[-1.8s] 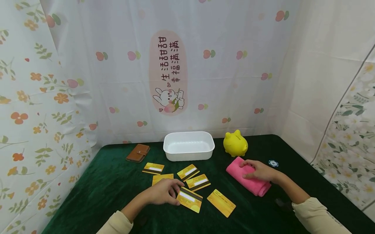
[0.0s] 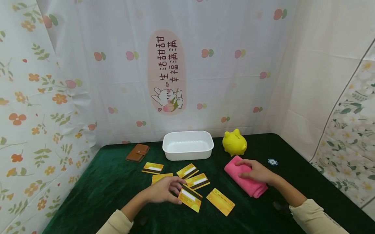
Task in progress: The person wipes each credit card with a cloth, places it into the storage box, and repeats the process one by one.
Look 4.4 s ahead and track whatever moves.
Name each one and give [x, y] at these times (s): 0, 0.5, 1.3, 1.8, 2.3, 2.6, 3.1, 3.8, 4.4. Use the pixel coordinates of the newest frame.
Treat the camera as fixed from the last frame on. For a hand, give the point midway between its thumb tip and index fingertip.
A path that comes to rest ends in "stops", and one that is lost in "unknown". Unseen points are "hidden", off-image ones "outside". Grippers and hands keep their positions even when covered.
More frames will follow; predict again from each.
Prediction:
gold credit card: [190, 198] [191, 192] [194, 177] [195, 173] [194, 171] [194, 172] stops
folded pink cloth: [246, 177] [244, 177] [235, 176] [227, 177] [219, 176] [215, 177] [213, 180] [212, 179] [210, 177]
left hand: [186, 193] [186, 187] [189, 176] [191, 172] [194, 170] [194, 170] [194, 168] stops
right hand: [240, 170] [238, 169] [231, 167] [224, 169] [216, 170] [213, 171] [211, 173] [209, 173] [208, 170]

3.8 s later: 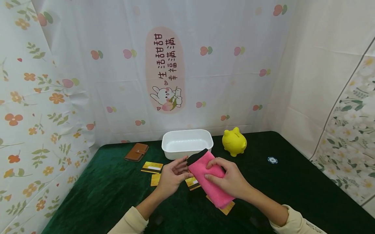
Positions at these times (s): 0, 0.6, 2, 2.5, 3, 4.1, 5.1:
gold credit card: [190, 170] [190, 172] [195, 170] [196, 169] [193, 166] [193, 160] [191, 159]
folded pink cloth: [211, 179] [209, 176] [215, 173] [218, 172] [217, 170] [223, 169] [221, 169]
left hand: [192, 165] [192, 165] [195, 168] [195, 169] [191, 168] [187, 163] [184, 162]
right hand: [208, 173] [207, 170] [212, 166] [215, 165] [215, 163] [221, 161] [218, 161]

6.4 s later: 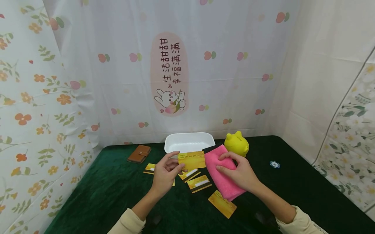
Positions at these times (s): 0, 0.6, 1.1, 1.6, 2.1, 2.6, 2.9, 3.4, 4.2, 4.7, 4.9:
folded pink cloth: [224, 172] [226, 172] [228, 169] [227, 171] [226, 170] [225, 170] [223, 171] [218, 170] [209, 173] stops
left hand: [184, 159] [187, 161] [186, 161] [186, 160] [186, 160] [186, 159] [186, 159] [189, 159] [190, 161] [191, 163] [192, 164]
right hand: [221, 164] [223, 164] [226, 162] [226, 162] [223, 162] [223, 162] [221, 164] [216, 163] [207, 165] stops

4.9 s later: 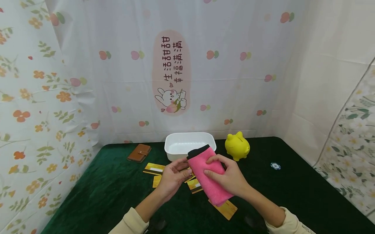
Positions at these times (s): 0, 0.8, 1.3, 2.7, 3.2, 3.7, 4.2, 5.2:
gold credit card: [191, 165] [193, 168] [194, 168] [195, 167] [195, 165] [196, 164] [198, 165] [189, 155]
folded pink cloth: [210, 175] [213, 174] [214, 173] [219, 172] [221, 172] [224, 171] [227, 171] [233, 173]
left hand: [193, 164] [193, 164] [194, 165] [190, 165] [190, 165] [188, 165] [187, 164] [179, 154]
right hand: [208, 168] [212, 167] [213, 167] [218, 164] [220, 163] [222, 163] [225, 162] [231, 165]

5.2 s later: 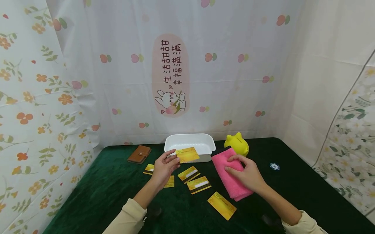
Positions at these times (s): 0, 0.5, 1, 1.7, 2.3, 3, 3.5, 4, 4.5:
gold credit card: [187, 155] [184, 150] [181, 147] [177, 143] [180, 151] stops
left hand: [179, 154] [176, 149] [173, 145] [171, 142] [173, 143] [174, 149] [182, 162] [189, 173] [198, 185]

